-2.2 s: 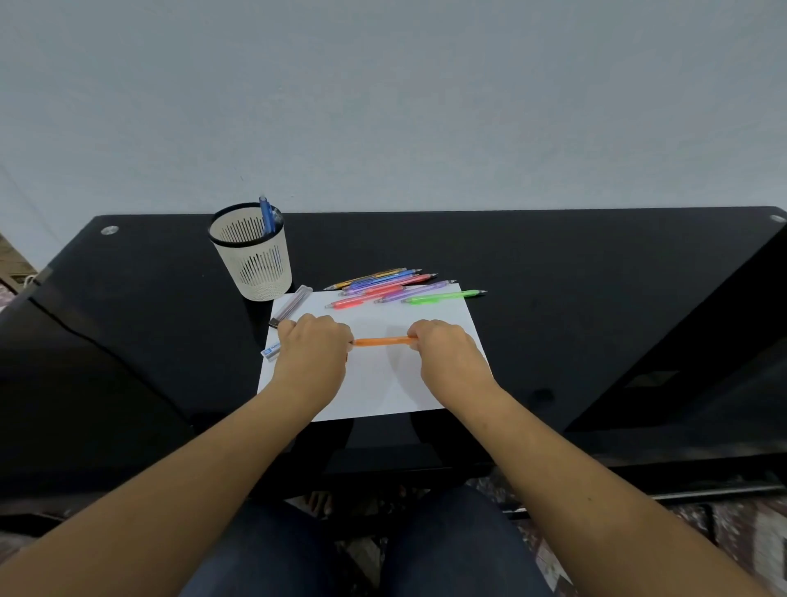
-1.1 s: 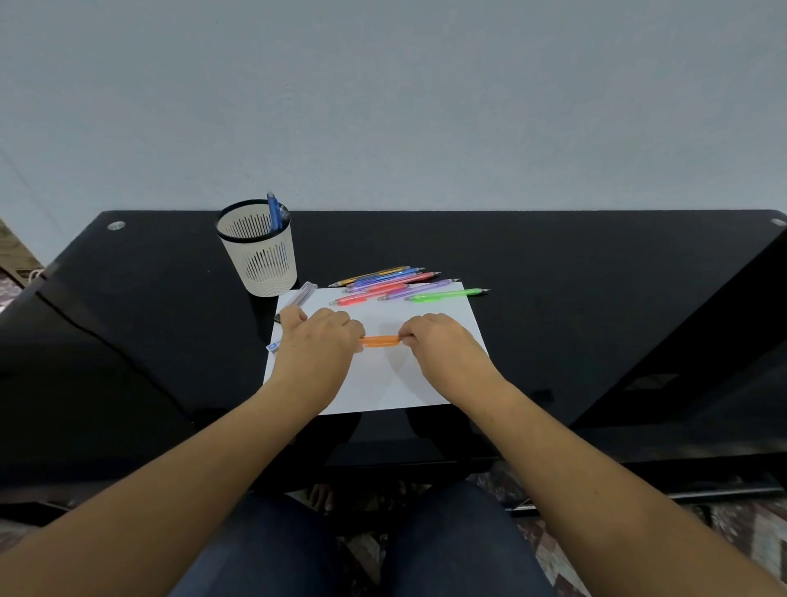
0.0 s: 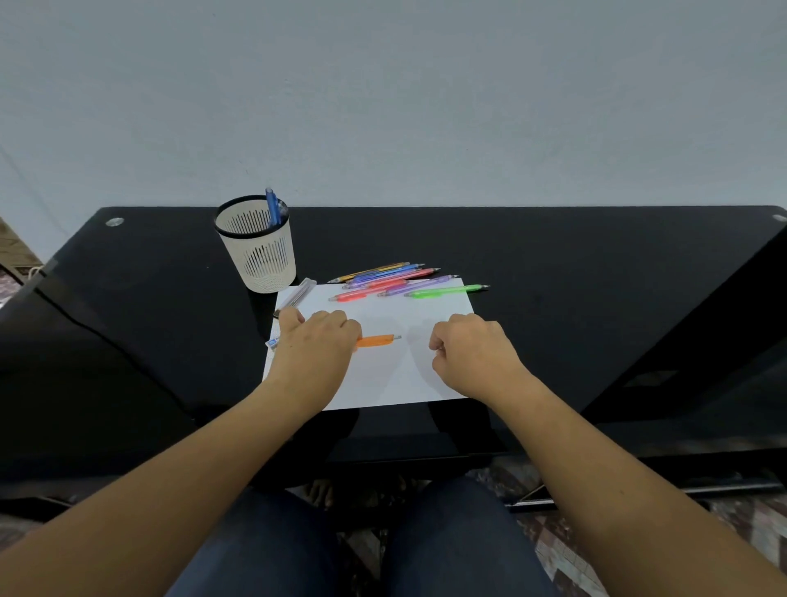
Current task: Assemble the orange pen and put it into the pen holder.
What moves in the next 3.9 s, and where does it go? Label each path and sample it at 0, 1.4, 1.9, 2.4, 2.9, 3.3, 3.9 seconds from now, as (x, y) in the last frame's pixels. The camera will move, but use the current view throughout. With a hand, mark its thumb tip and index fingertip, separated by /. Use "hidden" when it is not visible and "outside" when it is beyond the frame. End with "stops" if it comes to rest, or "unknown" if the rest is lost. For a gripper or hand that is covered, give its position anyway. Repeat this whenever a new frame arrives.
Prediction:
orange mechanical pencil: (362, 342) (369, 338) (376, 352) (384, 350) (391, 369) (376, 377) (376, 377)
red lead refill case: (298, 336) (298, 336) (298, 336) (298, 336) (298, 336) (298, 336) (273, 305)
small pencil eraser plug: (397, 337) (429, 325) (436, 344) hidden hidden hidden (430, 341)
left hand: (344, 334)/(358, 327) (354, 334)/(364, 323) (366, 343)/(375, 336) (373, 340)/(383, 333) (376, 357)/(387, 353) (324, 345)/(324, 325) (305, 342)/(308, 315)
right hand: (440, 342)/(430, 336) (433, 317)/(430, 314) (446, 334)/(432, 324) (404, 342)/(399, 337) (403, 361)/(397, 352) (382, 353)/(378, 334) (339, 342)/(341, 324)

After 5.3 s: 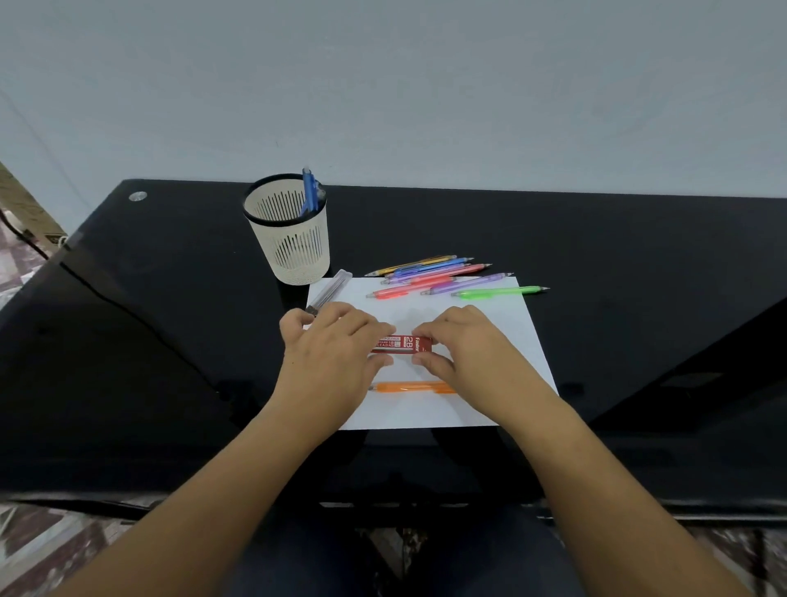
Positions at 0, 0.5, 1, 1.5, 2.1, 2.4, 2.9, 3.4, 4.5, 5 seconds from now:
red lead refill case: (396, 343) (416, 346) (421, 328) (414, 315) (415, 321) (415, 322) (412, 322) (406, 324) (390, 329) (364, 318)
left hand: (381, 360)/(382, 330) (388, 359)/(395, 337) (393, 350)/(400, 326) (370, 335)/(392, 289) (371, 335)/(403, 275) (367, 335)/(402, 279) (364, 331)/(404, 271) (370, 335)/(384, 308) (375, 331)/(379, 305) (332, 330)/(344, 311)
right hand: (410, 351)/(405, 325) (420, 349)/(409, 318) (433, 330)/(416, 307) (442, 340)/(439, 319) (435, 339)/(436, 318) (433, 342)/(436, 320) (433, 344)/(434, 322) (427, 339)/(431, 324) (441, 326)/(439, 322) (467, 321)/(462, 328)

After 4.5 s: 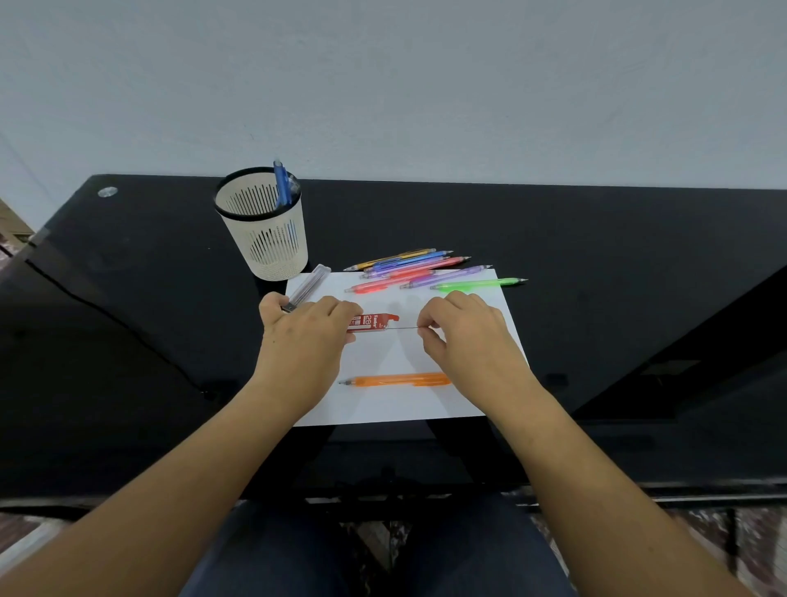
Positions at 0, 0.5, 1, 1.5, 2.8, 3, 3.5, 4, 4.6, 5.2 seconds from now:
orange mechanical pencil: (396, 379) (396, 379) (396, 379) (396, 379) (396, 379) (396, 379) (396, 379) (401, 340) (361, 315) (365, 320)
red lead refill case: (365, 322) (341, 312) (379, 329) (390, 331) (358, 330) stops
thin pencil lead: (401, 327) (408, 319) (418, 315) (417, 311) (409, 317) (414, 322) (422, 327) (453, 303) (418, 314) (412, 322)
left hand: (353, 325)/(357, 299) (310, 326)/(322, 306) (369, 332)/(379, 306) (373, 343)/(380, 318) (374, 317)/(380, 311) (382, 318)/(385, 315) (407, 335)/(407, 320) (401, 329)/(405, 322) (342, 319)/(358, 301) (347, 323)/(360, 306)
right hand: (418, 319)/(417, 315) (444, 313)/(439, 320) (437, 306)/(438, 307) (433, 312)/(436, 313) (434, 313)/(433, 314) (428, 328)/(431, 301) (450, 332)/(449, 327) (478, 312)/(479, 312) (442, 320)/(443, 315) (435, 327)/(436, 323)

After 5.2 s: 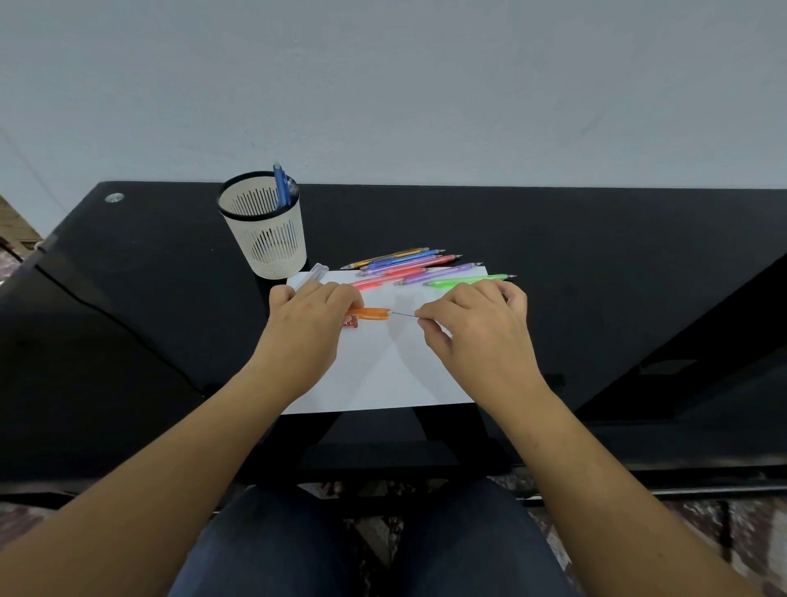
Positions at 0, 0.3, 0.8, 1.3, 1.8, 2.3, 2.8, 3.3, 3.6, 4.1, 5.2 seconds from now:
orange mechanical pencil: (360, 313) (367, 315) (373, 320) (359, 311) (350, 309) (369, 324) (370, 325) (369, 327) (368, 329) (365, 329) (370, 336)
thin pencil lead: (405, 314) (410, 319) (412, 324) (404, 293) hidden hidden hidden hidden hidden hidden hidden
small pencil eraser plug: (456, 340) (456, 340) (456, 340) (456, 340) (456, 340) hidden hidden hidden (411, 326) stops
left hand: (343, 316)/(356, 300) (338, 326)/(359, 307) (346, 327)/(369, 309) (343, 314)/(353, 298) (351, 311)/(345, 296) (349, 336)/(360, 323) (354, 331)/(365, 317) (346, 340)/(359, 325) (344, 343)/(358, 327) (344, 334)/(358, 320) (351, 326)/(367, 322)
right hand: (426, 318)/(426, 314) (432, 326)/(433, 322) (427, 333)/(428, 326) (441, 343)/(459, 303) (451, 344)/(458, 314) (462, 340)/(453, 327) (470, 331)/(458, 333) (426, 318)/(414, 310) (421, 322)/(406, 300) (414, 316)/(405, 304) (416, 319)/(411, 317)

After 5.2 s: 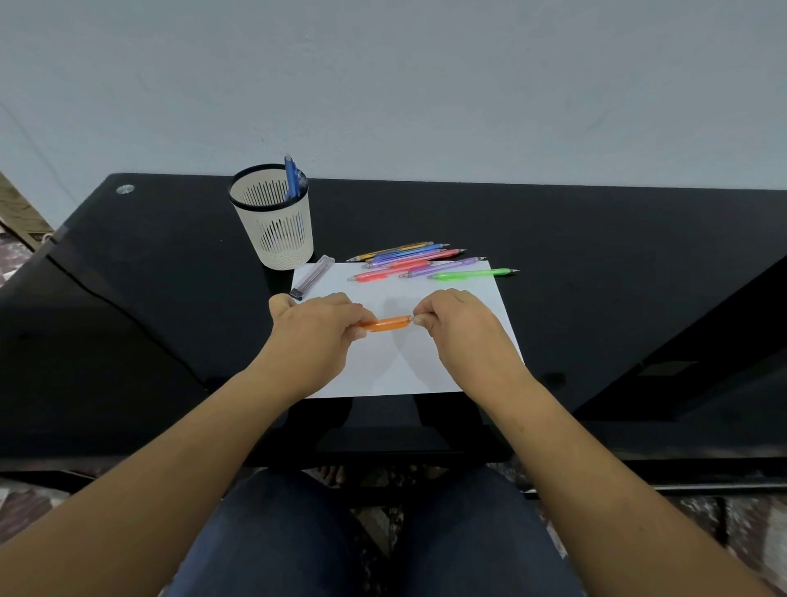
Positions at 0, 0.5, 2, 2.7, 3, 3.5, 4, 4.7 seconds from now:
orange mechanical pencil: (376, 325) (374, 323) (384, 331) (377, 327) (380, 330) (386, 329) (405, 310) (446, 281)
small pencil end cap: hidden hidden (431, 328) (421, 324) (421, 326) (426, 326) (443, 288) (471, 229)
left hand: (358, 315)/(373, 311) (362, 312)/(376, 302) (371, 323)/(381, 306) (360, 321)/(374, 310) (364, 319)/(380, 304) (356, 336)/(377, 329) (369, 329)/(359, 291) (353, 340)/(357, 327)
right hand: (421, 309)/(416, 307) (417, 318)/(412, 285) (446, 325)/(428, 306) (431, 318)/(420, 309) (425, 319)/(419, 311) (428, 320)/(425, 318) (451, 308)/(443, 295) (460, 241)/(474, 216)

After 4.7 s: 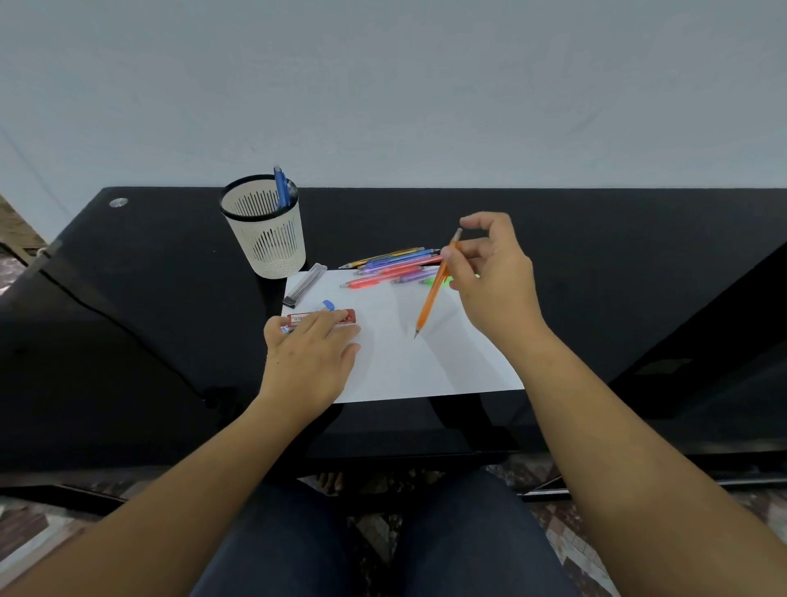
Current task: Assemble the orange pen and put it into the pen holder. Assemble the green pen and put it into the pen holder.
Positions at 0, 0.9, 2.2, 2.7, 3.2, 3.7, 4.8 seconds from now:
orange mechanical pencil: (435, 286) (426, 281) (426, 284) (440, 277) (420, 256) (341, 214) (278, 204)
small pencil end cap: (457, 234) (439, 225) (436, 226) (433, 213) (474, 275) hidden hidden
left hand: (346, 346)/(350, 333) (345, 344)/(348, 334) (343, 346)/(347, 332) (345, 345)/(348, 332) (308, 325)/(309, 295) (251, 283)/(250, 259) (240, 233)/(241, 211)
right hand: (447, 246)/(460, 221) (431, 230)/(438, 212) (431, 229)/(434, 213) (430, 225)/(432, 188) (437, 268)/(439, 255) (373, 220)/(365, 206) (315, 209)/(294, 186)

